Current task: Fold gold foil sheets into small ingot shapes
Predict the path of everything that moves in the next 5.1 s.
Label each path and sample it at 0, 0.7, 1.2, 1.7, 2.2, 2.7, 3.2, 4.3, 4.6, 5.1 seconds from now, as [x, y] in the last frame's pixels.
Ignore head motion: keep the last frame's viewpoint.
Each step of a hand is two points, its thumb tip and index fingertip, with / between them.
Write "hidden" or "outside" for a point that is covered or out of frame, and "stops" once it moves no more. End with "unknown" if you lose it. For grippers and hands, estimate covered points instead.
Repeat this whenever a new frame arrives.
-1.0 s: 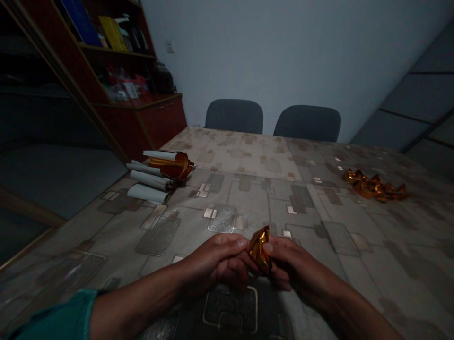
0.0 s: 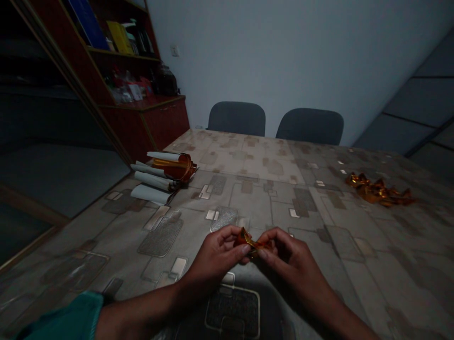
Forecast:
partly folded gold foil ingot: [253, 245] [251, 243] [251, 242] [257, 248] [257, 251] [257, 250] [255, 245] [259, 256] stops
left hand: [256, 246]/[248, 241] [253, 248]/[250, 237] [255, 247]/[252, 236] [254, 253]/[258, 243] [253, 256]/[258, 250] [250, 253]/[255, 242] [253, 246]/[249, 230] [255, 256]/[264, 259] [257, 261]/[258, 265] [258, 268]/[261, 273]
right hand: [256, 249]/[258, 251] [257, 246]/[255, 247] [258, 249]/[252, 246] [252, 259]/[255, 253] [258, 262]/[262, 257] [261, 259]/[262, 257] [259, 255]/[264, 255] [264, 258]/[265, 257] [257, 267]/[267, 264] [259, 273]/[263, 261]

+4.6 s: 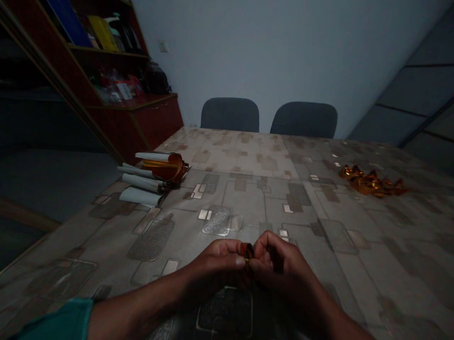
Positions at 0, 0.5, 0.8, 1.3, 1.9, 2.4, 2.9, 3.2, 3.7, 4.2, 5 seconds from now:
partly folded gold foil ingot: [248, 255] [250, 257] [251, 260] [251, 259] [251, 258] [251, 260] [251, 258] [243, 242] [243, 240] [247, 241] [243, 238]
left hand: [247, 260]/[250, 264] [248, 267]/[254, 272] [249, 269]/[257, 277] [247, 260]/[258, 263] [250, 260]/[249, 262] [251, 267]/[255, 269] [248, 258]/[258, 261] [243, 243]/[250, 243] [245, 244]/[249, 245] [243, 244]/[251, 245] [243, 240]/[249, 247]
right hand: [248, 267]/[259, 263] [250, 272]/[255, 260] [249, 274]/[252, 258] [261, 253]/[263, 265] [248, 263]/[257, 253] [245, 264]/[254, 253] [262, 240]/[255, 247] [252, 265]/[255, 252] [253, 254]/[254, 253] [258, 247]/[257, 249] [254, 258]/[241, 256]

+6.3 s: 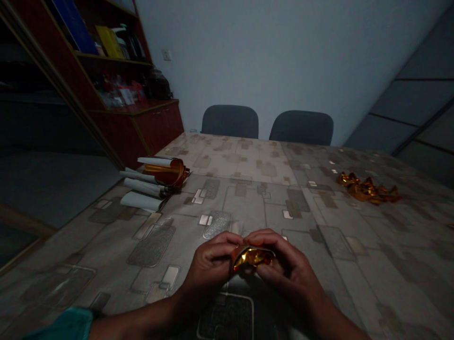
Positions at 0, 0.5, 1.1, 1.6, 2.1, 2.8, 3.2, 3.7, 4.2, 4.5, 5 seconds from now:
partly folded gold foil ingot: [251, 258] [249, 267] [251, 267] [249, 267] [246, 271] [245, 260] [244, 258] [244, 261] [245, 271] stops
left hand: [249, 265]/[251, 265] [249, 263]/[243, 251] [250, 262]/[250, 252] [252, 273]/[249, 247] [256, 271]/[247, 256] [248, 257]/[244, 249] [248, 257]/[244, 247] [246, 259]/[248, 251] [248, 276]/[258, 270] [247, 269]/[256, 269] [245, 273]/[255, 274]
right hand: [257, 272]/[252, 248] [250, 271]/[241, 256] [253, 270]/[246, 254] [251, 273]/[243, 253] [241, 273]/[254, 262] [247, 259]/[247, 261] [247, 262]/[241, 252] [255, 250]/[251, 255] [248, 264]/[245, 259] [246, 267]/[252, 262] [248, 267]/[244, 251]

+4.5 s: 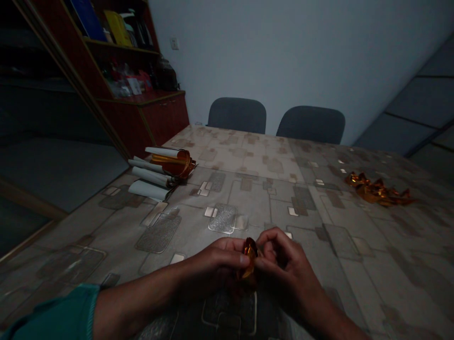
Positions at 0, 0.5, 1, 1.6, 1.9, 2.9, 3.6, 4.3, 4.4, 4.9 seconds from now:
partly folded gold foil ingot: [249, 262] [249, 264] [249, 264] [245, 264] [247, 265] [246, 264] [250, 266] [256, 254] [256, 252] [253, 250]
left hand: [254, 261]/[261, 262] [251, 265]/[260, 267] [252, 263]/[258, 263] [251, 266]/[255, 255] [254, 265]/[253, 253] [257, 259]/[247, 249] [260, 267]/[249, 255] [254, 266]/[252, 242] [254, 261]/[251, 241] [250, 256]/[248, 233]
right hand: [252, 260]/[257, 255] [253, 259]/[249, 243] [251, 268]/[263, 261] [250, 268]/[239, 247] [250, 263]/[243, 255] [250, 268]/[258, 266] [254, 269]/[257, 265] [256, 254]/[266, 254] [259, 251]/[264, 257] [252, 279]/[257, 262]

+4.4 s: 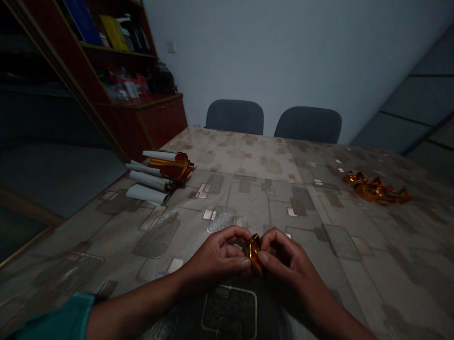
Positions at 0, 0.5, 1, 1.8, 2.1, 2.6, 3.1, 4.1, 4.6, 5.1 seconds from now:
partly folded gold foil ingot: [255, 254] [252, 252] [254, 250] [254, 250] [253, 247] [254, 246] [250, 245] [253, 256] [253, 260] [246, 247]
left hand: [253, 264]/[250, 243] [250, 259]/[247, 236] [244, 248]/[241, 239] [245, 256]/[245, 253] [241, 246]/[244, 240] [245, 249]/[247, 244] [242, 236]/[248, 229] [249, 260]/[261, 235] [259, 259]/[247, 255] [249, 242]/[243, 235]
right hand: [258, 254]/[264, 259] [251, 282]/[256, 264] [257, 269]/[263, 256] [263, 258]/[268, 261] [263, 256]/[266, 257] [262, 253]/[266, 256] [254, 262]/[261, 259] [256, 258]/[265, 254] [250, 259]/[258, 259] [251, 261]/[257, 262]

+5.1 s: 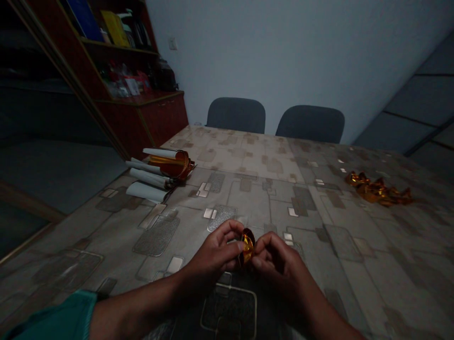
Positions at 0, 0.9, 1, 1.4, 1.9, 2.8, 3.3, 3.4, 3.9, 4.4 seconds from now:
partly folded gold foil ingot: [246, 247] [253, 243] [253, 244] [253, 245] [255, 250] [255, 255] [257, 254] [256, 254] [256, 254] [256, 249]
left hand: [250, 242]/[244, 235] [249, 248]/[243, 237] [249, 249]/[245, 239] [250, 252]/[250, 237] [247, 252]/[257, 246] [248, 255]/[261, 250] [252, 259]/[260, 247] [252, 260]/[261, 249] [252, 259]/[262, 251] [256, 252]/[248, 246]
right hand: [251, 261]/[258, 263] [261, 251]/[260, 248] [261, 249]/[260, 250] [259, 250]/[260, 250] [264, 252]/[261, 255] [266, 253]/[264, 260] [266, 253]/[271, 263] [267, 255]/[269, 263] [267, 258]/[266, 263] [265, 254]/[271, 261]

